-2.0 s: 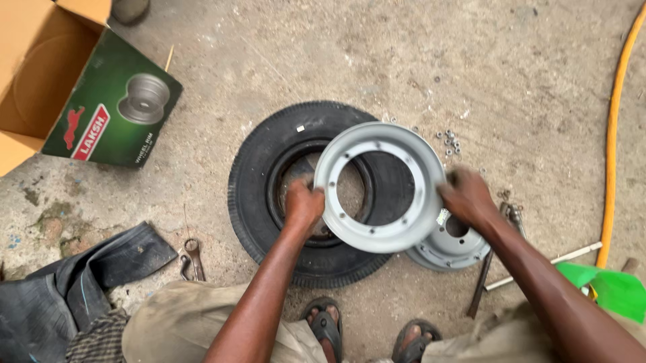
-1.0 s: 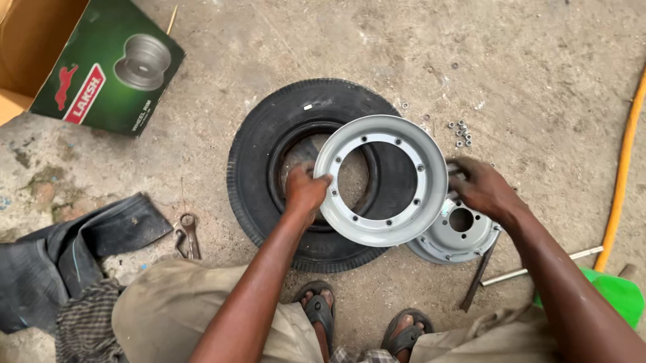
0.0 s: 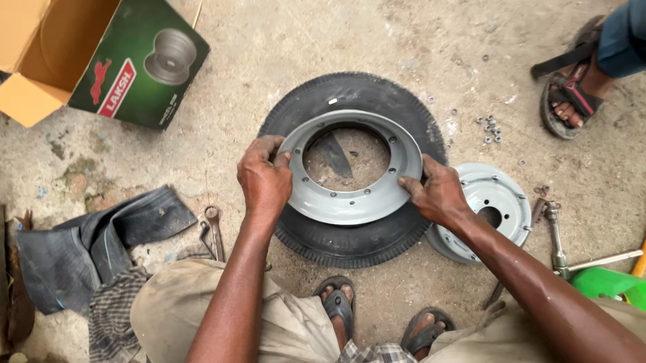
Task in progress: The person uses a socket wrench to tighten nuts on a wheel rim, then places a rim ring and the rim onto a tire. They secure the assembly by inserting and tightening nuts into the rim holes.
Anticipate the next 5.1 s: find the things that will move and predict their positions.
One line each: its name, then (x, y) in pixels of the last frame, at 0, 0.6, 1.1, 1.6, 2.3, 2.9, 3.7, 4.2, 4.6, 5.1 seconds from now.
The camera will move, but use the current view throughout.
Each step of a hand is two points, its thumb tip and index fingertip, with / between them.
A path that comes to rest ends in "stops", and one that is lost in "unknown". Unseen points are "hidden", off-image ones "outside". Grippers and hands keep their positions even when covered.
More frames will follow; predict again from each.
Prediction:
left hand: (286, 152)/(285, 142) (293, 162)/(292, 153) (299, 154)/(300, 142) (307, 148)/(305, 137) (305, 153)/(304, 142) (315, 84)/(291, 81) (337, 109)/(309, 91) (331, 135)/(292, 103) (335, 142)/(299, 108) (340, 143)/(300, 110)
right hand: (404, 179)/(403, 167) (402, 186)/(409, 172) (400, 181)/(409, 172) (358, 209)/(358, 204) (362, 211)/(358, 201) (366, 103)/(380, 81) (372, 145)/(379, 123) (371, 227)/(363, 219) (381, 230)/(369, 219) (382, 231)/(371, 219)

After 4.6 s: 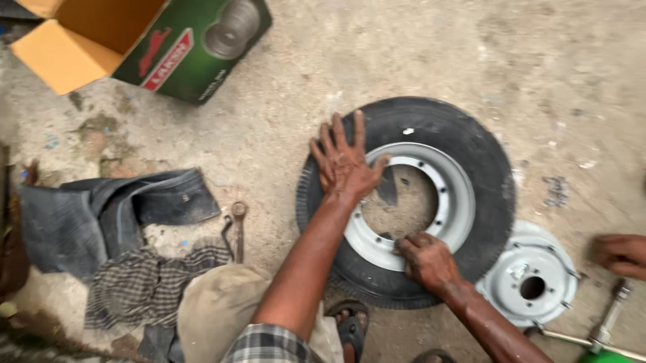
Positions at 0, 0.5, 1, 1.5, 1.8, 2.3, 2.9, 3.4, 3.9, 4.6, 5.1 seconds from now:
gray rim ring: (407, 206) (405, 205) (414, 209) (414, 210) (416, 212) (428, 206) (460, 190) (404, 200) (404, 214) (436, 224) (434, 220)
black tire: (406, 203) (406, 203) (406, 203) (401, 202) (403, 205) (482, 177) (446, 204) (410, 204) (408, 216) (435, 220) (435, 216)
gray wheel rim half with studs: (528, 278) (528, 278) (528, 278) (522, 271) (522, 272) (490, 268) (430, 220) stops
left hand: (386, 158)/(356, 111) (390, 159)/(357, 113) (383, 152)/(357, 107) (421, 289)/(441, 235) (415, 283)/(439, 227) (460, 184)/(461, 69) (476, 258)/(480, 139) (317, 114)/(291, 123) (316, 125)/(309, 144) (370, 134)/(344, 136) (381, 130)/(349, 129)
right hand: (407, 256)/(397, 242) (409, 258)/(400, 244) (431, 243)/(433, 226) (463, 268)/(484, 252) (470, 269)/(502, 247) (431, 264)/(463, 226) (547, 201)/(504, 188) (491, 239)/(472, 227) (478, 258)/(475, 233) (479, 279)/(466, 254) (470, 284)/(459, 258)

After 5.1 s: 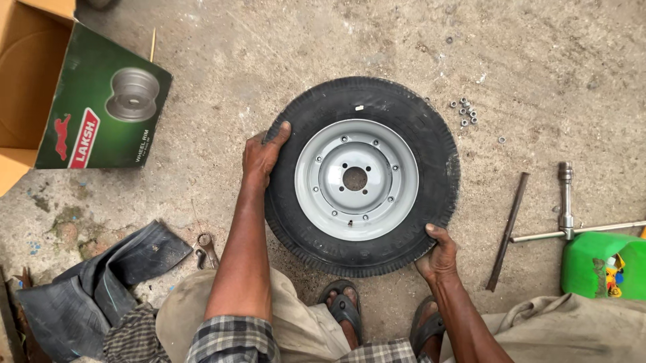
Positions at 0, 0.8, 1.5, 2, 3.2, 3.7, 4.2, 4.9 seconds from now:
black tire: (360, 176) (353, 174) (352, 180) (346, 174) stops
left hand: (292, 125)/(275, 136) (287, 136)/(261, 144) (306, 161)/(256, 136) (299, 163)/(247, 149) (380, 214)/(354, 190) (396, 211)/(367, 186) stops
right hand: (426, 224)/(418, 207) (417, 195)/(433, 177) (403, 169)/(453, 135) (393, 168)/(443, 128) (435, 143)/(432, 141) (359, 146)/(358, 147) (359, 141)/(362, 141) (356, 143)/(361, 142)

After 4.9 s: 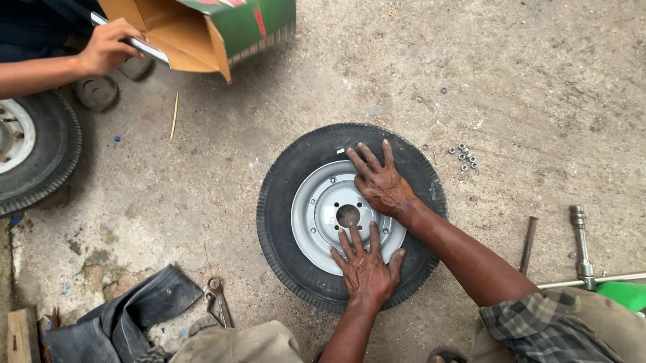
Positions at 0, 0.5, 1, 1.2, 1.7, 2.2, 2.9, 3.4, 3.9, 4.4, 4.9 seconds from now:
left hand: (402, 249)/(372, 224) (402, 249)/(372, 224) (342, 221)/(299, 204) (288, 193)/(256, 183) (296, 204)/(259, 193) (305, 189)/(269, 180) (314, 178)/(279, 168) (324, 184)/(275, 170) (304, 200)/(258, 185) (303, 203)/(256, 189) (310, 194)/(267, 179)
right hand: (361, 185)/(366, 184) (360, 182)/(363, 181) (360, 183)/(362, 183) (392, 140)/(387, 141) (449, 90)/(442, 86) (368, 200)/(363, 202) (355, 241)/(353, 238) (421, 174)/(422, 168) (465, 158)/(467, 152) (434, 146)/(429, 147) (408, 222)/(400, 219)

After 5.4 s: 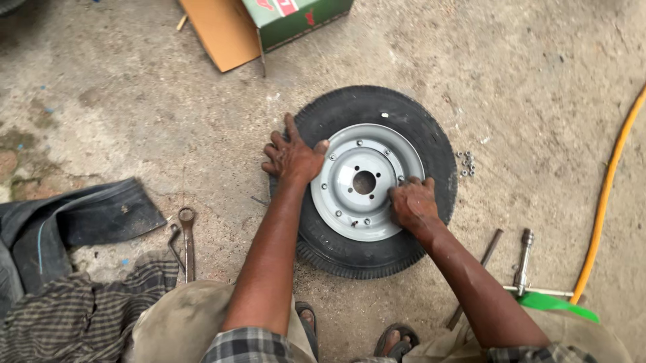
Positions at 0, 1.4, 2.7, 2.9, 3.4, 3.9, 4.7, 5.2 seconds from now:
left hand: (327, 145)/(285, 114) (269, 156)/(224, 125) (327, 152)/(283, 121) (327, 152)/(284, 121) (326, 149)/(283, 118) (324, 149)/(281, 117) (323, 150)/(280, 119) (311, 153)/(269, 121)
right hand: (397, 199)/(394, 202) (412, 204)/(410, 197) (369, 172)/(368, 165) (351, 217)/(348, 216) (421, 199)/(420, 191) (422, 223)/(410, 216) (420, 215)/(409, 194) (449, 217)/(453, 218)

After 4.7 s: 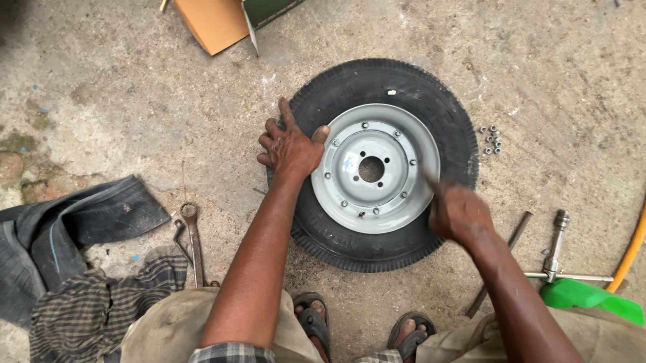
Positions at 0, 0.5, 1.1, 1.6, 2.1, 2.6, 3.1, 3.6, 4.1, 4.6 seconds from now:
small steel nut: hidden hidden (496, 162) (497, 177) (454, 184) (433, 189) hidden hidden hidden hidden
left hand: (327, 132)/(279, 100) (315, 136)/(267, 103) (312, 138)/(263, 105) (321, 129)/(274, 97) stops
right hand: (438, 198)/(426, 175) (473, 196)/(477, 197) (504, 162)/(500, 155) (494, 187)/(490, 176) (454, 195)/(462, 174) (433, 193)/(433, 183) (408, 184)/(406, 186) (407, 191)/(410, 195) (405, 189)/(408, 189) (402, 191)/(404, 187)

